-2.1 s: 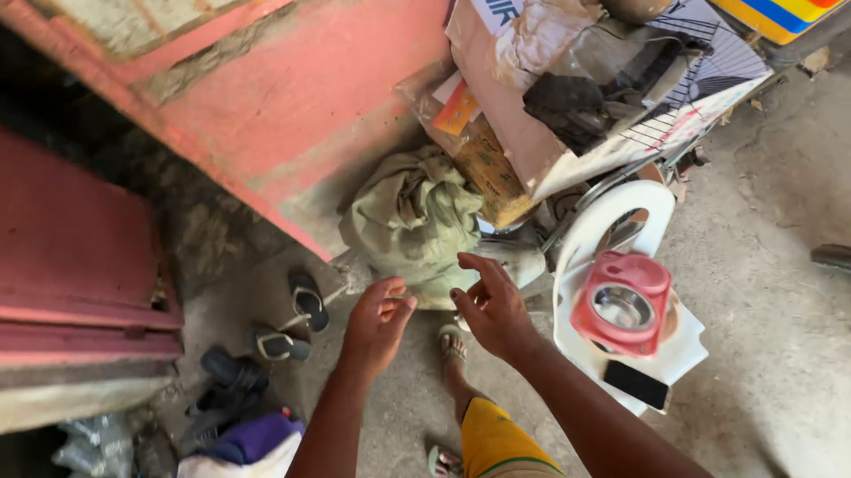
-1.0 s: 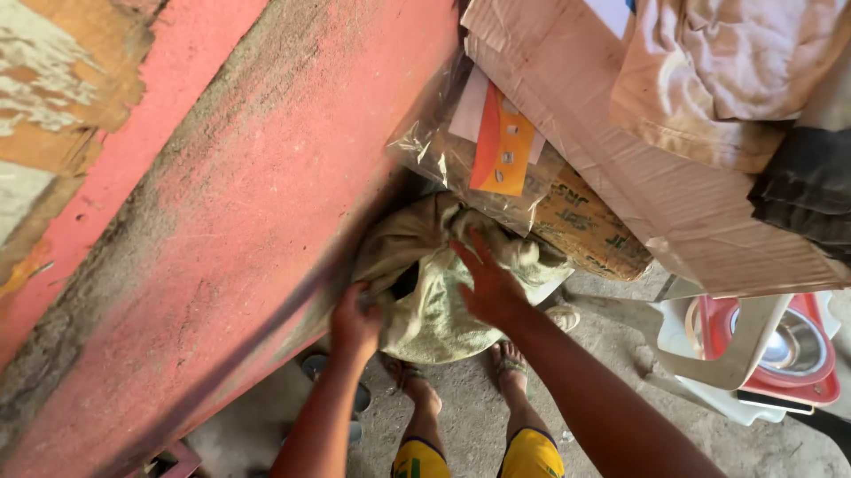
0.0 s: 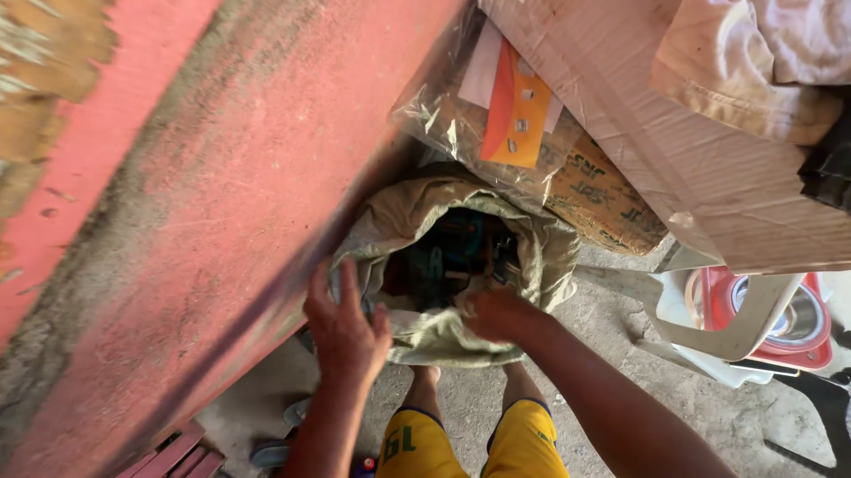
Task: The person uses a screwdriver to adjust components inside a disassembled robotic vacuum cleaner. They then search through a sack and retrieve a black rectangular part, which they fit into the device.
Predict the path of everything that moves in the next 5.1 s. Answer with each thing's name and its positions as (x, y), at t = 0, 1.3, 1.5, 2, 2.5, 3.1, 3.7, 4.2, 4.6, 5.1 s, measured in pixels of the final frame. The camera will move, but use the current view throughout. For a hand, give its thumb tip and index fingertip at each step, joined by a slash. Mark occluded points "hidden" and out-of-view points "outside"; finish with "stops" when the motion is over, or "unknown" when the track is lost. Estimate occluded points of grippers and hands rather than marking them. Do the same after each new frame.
green woven sack: (455, 268) (445, 245) (449, 242) (452, 223) (445, 217) (457, 223) (447, 214) (455, 218) (463, 224) (480, 235)
blue electric blower: (452, 246) (452, 246) (452, 246) (452, 246) (452, 246) (452, 246) (451, 177) (458, 198) (476, 207) (489, 234)
red plastic bag: hidden hidden hidden hidden hidden (422, 227) (406, 220) (406, 220) hidden hidden
left hand: (375, 309)/(345, 265) (409, 285)/(384, 246) (418, 271)/(416, 261) (405, 256)/(399, 244) (389, 215)/(369, 197) (404, 227)/(399, 203) (377, 159)/(372, 162) (376, 145)/(381, 146) (387, 155)/(387, 151) (403, 183)/(396, 169)
right hand: (470, 329)/(474, 323) (450, 344)/(454, 346) (445, 282)/(444, 261) (439, 270)/(450, 255) (406, 258)/(429, 234) (456, 223)/(454, 205) (465, 171)/(465, 151) (494, 210)/(467, 180) (520, 241)/(471, 218) (536, 276)/(488, 240)

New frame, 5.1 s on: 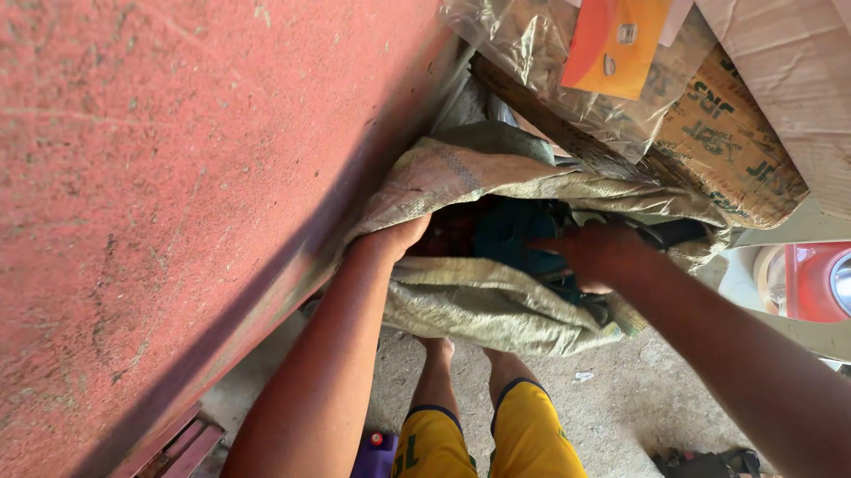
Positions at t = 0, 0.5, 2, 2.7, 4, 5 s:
green woven sack: (519, 239) (522, 253) (491, 282) (501, 269) (518, 254) (518, 254)
blue electric blower: (524, 236) (528, 259) (511, 224) stops
red plastic bag: hidden hidden hidden hidden (433, 254) (480, 249)
pale pink plastic frame: hidden hidden (469, 302) (469, 302) (489, 270) (458, 287)
left hand: (422, 182)/(412, 166) (447, 226)/(436, 195) (466, 312)/(442, 276) (491, 311)/(472, 283) (482, 275)/(479, 244) (468, 250)/(472, 235)
right hand: (588, 286)/(525, 244) (560, 301)/(529, 245) (556, 316)/(538, 272) (530, 328)/(515, 294) (535, 320)/(515, 311) (524, 309)/(498, 293)

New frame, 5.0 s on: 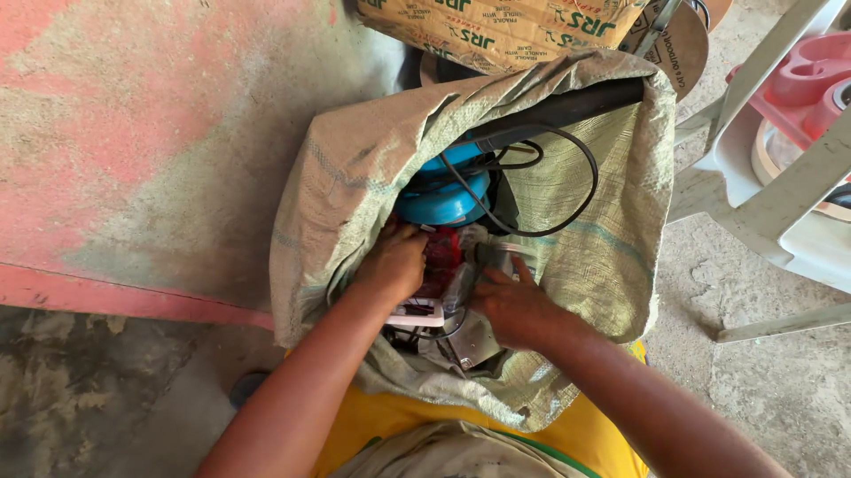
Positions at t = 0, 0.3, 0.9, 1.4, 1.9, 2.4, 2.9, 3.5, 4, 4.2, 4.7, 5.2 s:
green woven sack: (468, 239) (468, 239) (457, 250) (460, 256) (463, 231) (529, 170) (550, 219) (602, 230) (602, 230) (602, 230) (473, 267) (450, 273)
blue electric blower: (445, 183) (445, 183) (445, 183) (442, 194) (460, 179) (455, 124) (436, 265) (471, 274) (511, 317) stops
red plastic bag: (436, 255) (435, 260) (369, 249) (361, 255) (359, 261) (497, 189) (497, 189) (497, 189) (497, 189) (497, 189) (497, 189) (449, 257)
pale pink plastic frame: (415, 312) (415, 312) (368, 330) (381, 321) (381, 321) hidden hidden hidden hidden hidden hidden hidden
left hand: (418, 258)/(421, 239) (412, 256)/(419, 246) (343, 228)/(348, 227) (328, 225)/(342, 222) (346, 243)/(328, 220) (396, 50)/(383, 36) (466, 117)/(443, 85) (421, 179)/(407, 135) (492, 238)/(467, 211) (504, 265)/(495, 236) (420, 164)/(417, 162) (380, 236)/(385, 232)
right hand: (507, 322)/(470, 308) (484, 295)/(475, 285) (383, 322)/(366, 280) (423, 245)/(397, 231) (472, 227)/(470, 216) (453, 165)/(484, 134) (435, 336)/(441, 295) (486, 397)/(478, 343) (590, 293)/(563, 254) (485, 216)/(468, 207) (441, 245)/(439, 245) (447, 254)/(439, 219)

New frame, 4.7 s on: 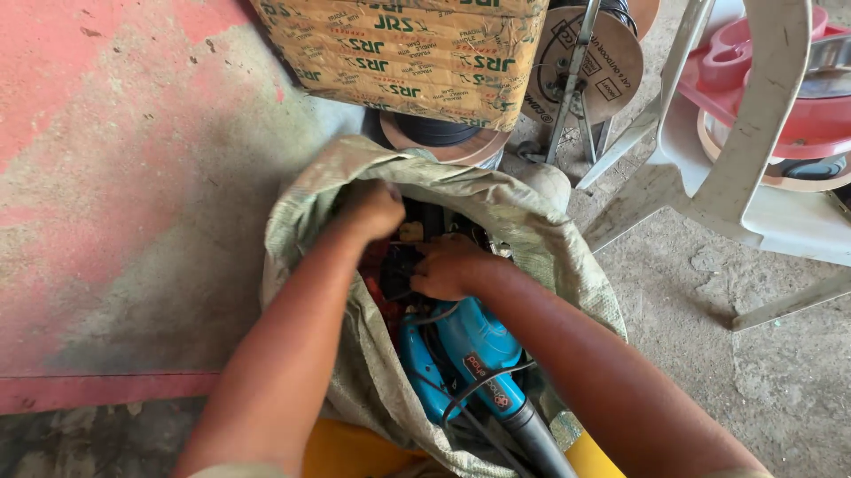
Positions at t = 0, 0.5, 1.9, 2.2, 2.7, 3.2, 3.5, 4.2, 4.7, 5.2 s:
green woven sack: (436, 303) (429, 308) (442, 301) (428, 306) (427, 336) (411, 324) (396, 317) (399, 305) (393, 310) (408, 315)
red plastic bag: (378, 279) (369, 297) (390, 289) (372, 306) (388, 326) (380, 332) (362, 334) (358, 322) (367, 332) (367, 332)
left hand: (390, 207)/(390, 205) (358, 282)/(364, 278) (374, 211)/(367, 202) (335, 217)/(329, 206) (346, 343)/(357, 318) (319, 269)/(329, 259) (323, 256)/(324, 244) (299, 196)/(292, 190) (307, 198)/(290, 188) (362, 187)/(348, 214)
right hand: (413, 284)/(418, 282) (420, 291)/(414, 256) (405, 299)/(378, 266) (397, 302)/(370, 268) (391, 199)/(379, 195) (353, 289)/(348, 280) (342, 332)/(331, 276) (348, 313)/(343, 263) (374, 309)/(362, 257) (390, 240)/(385, 225)

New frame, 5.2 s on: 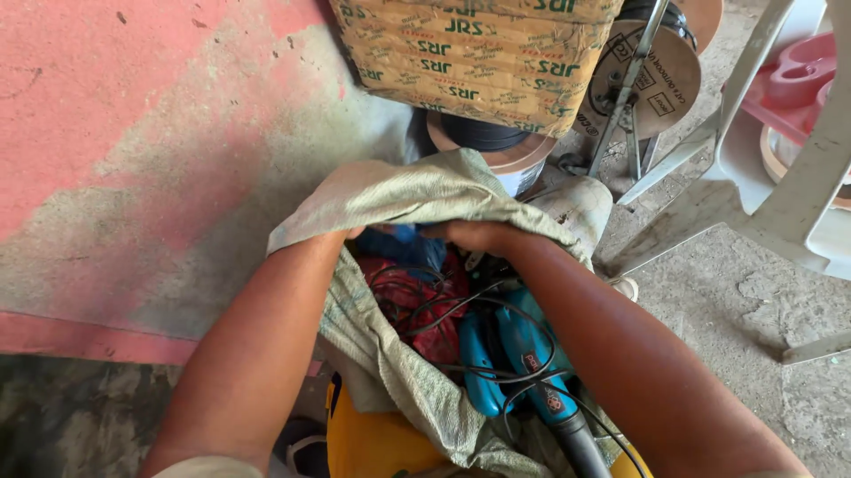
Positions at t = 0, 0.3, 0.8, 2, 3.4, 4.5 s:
blue plastic bag: (402, 247) (456, 270) (450, 314) (475, 313) (437, 293) (465, 300)
dark sandpaper-like sheets: hidden hidden hidden (486, 279) (440, 285) (459, 291)
left hand: (413, 181)/(396, 206) (387, 217)/(403, 215) (375, 302)/(381, 302) (422, 317)/(416, 249) (380, 310)/(394, 263) (440, 315)/(425, 276)
right hand: (430, 235)/(425, 222) (487, 274)/(473, 256) (559, 279)/(546, 290) (523, 267)/(516, 268) (474, 282)/(487, 267) (490, 320)/(494, 313)

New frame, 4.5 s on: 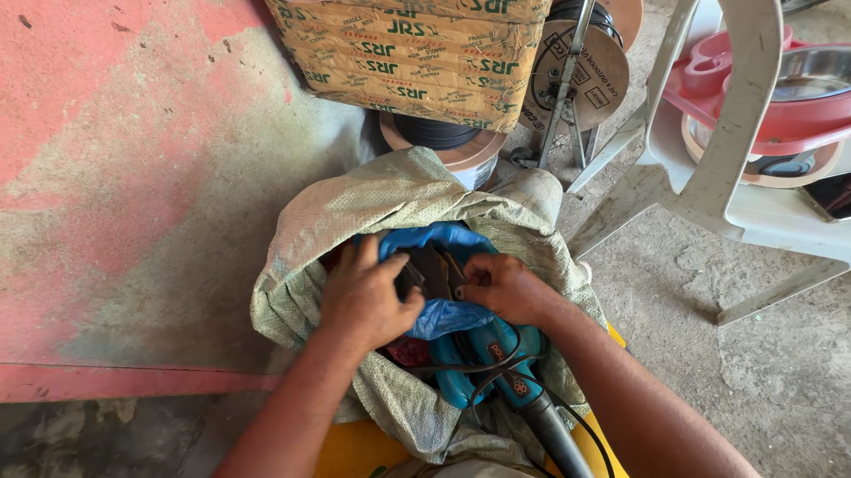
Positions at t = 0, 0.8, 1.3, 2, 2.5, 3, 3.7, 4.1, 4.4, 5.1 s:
blue plastic bag: (439, 279) (405, 285) (412, 281) (412, 274) (413, 284) (417, 281) (415, 291) (414, 297) (419, 309) (416, 298)
dark sandpaper-like sheets: (432, 271) (401, 278) (404, 276) (402, 275) (413, 262) (434, 264) (425, 275) (422, 279) stops
left hand: (416, 296)/(397, 259) (358, 297)/(352, 277) (376, 286)/(370, 253) (370, 294)/(352, 233) (375, 295)/(366, 240) (449, 305)/(422, 271) (388, 281)/(372, 287) (367, 278)/(369, 270) (411, 302)/(400, 267) (372, 274)/(361, 269)
right hand: (464, 296)/(468, 289) (419, 288)/(428, 240) (418, 280)/(436, 253) (428, 266)/(433, 249) (441, 246)/(442, 241) (449, 254)/(441, 235) (466, 278)/(453, 247) (461, 279)/(450, 249) (445, 282)/(435, 252) (476, 291)/(462, 254)

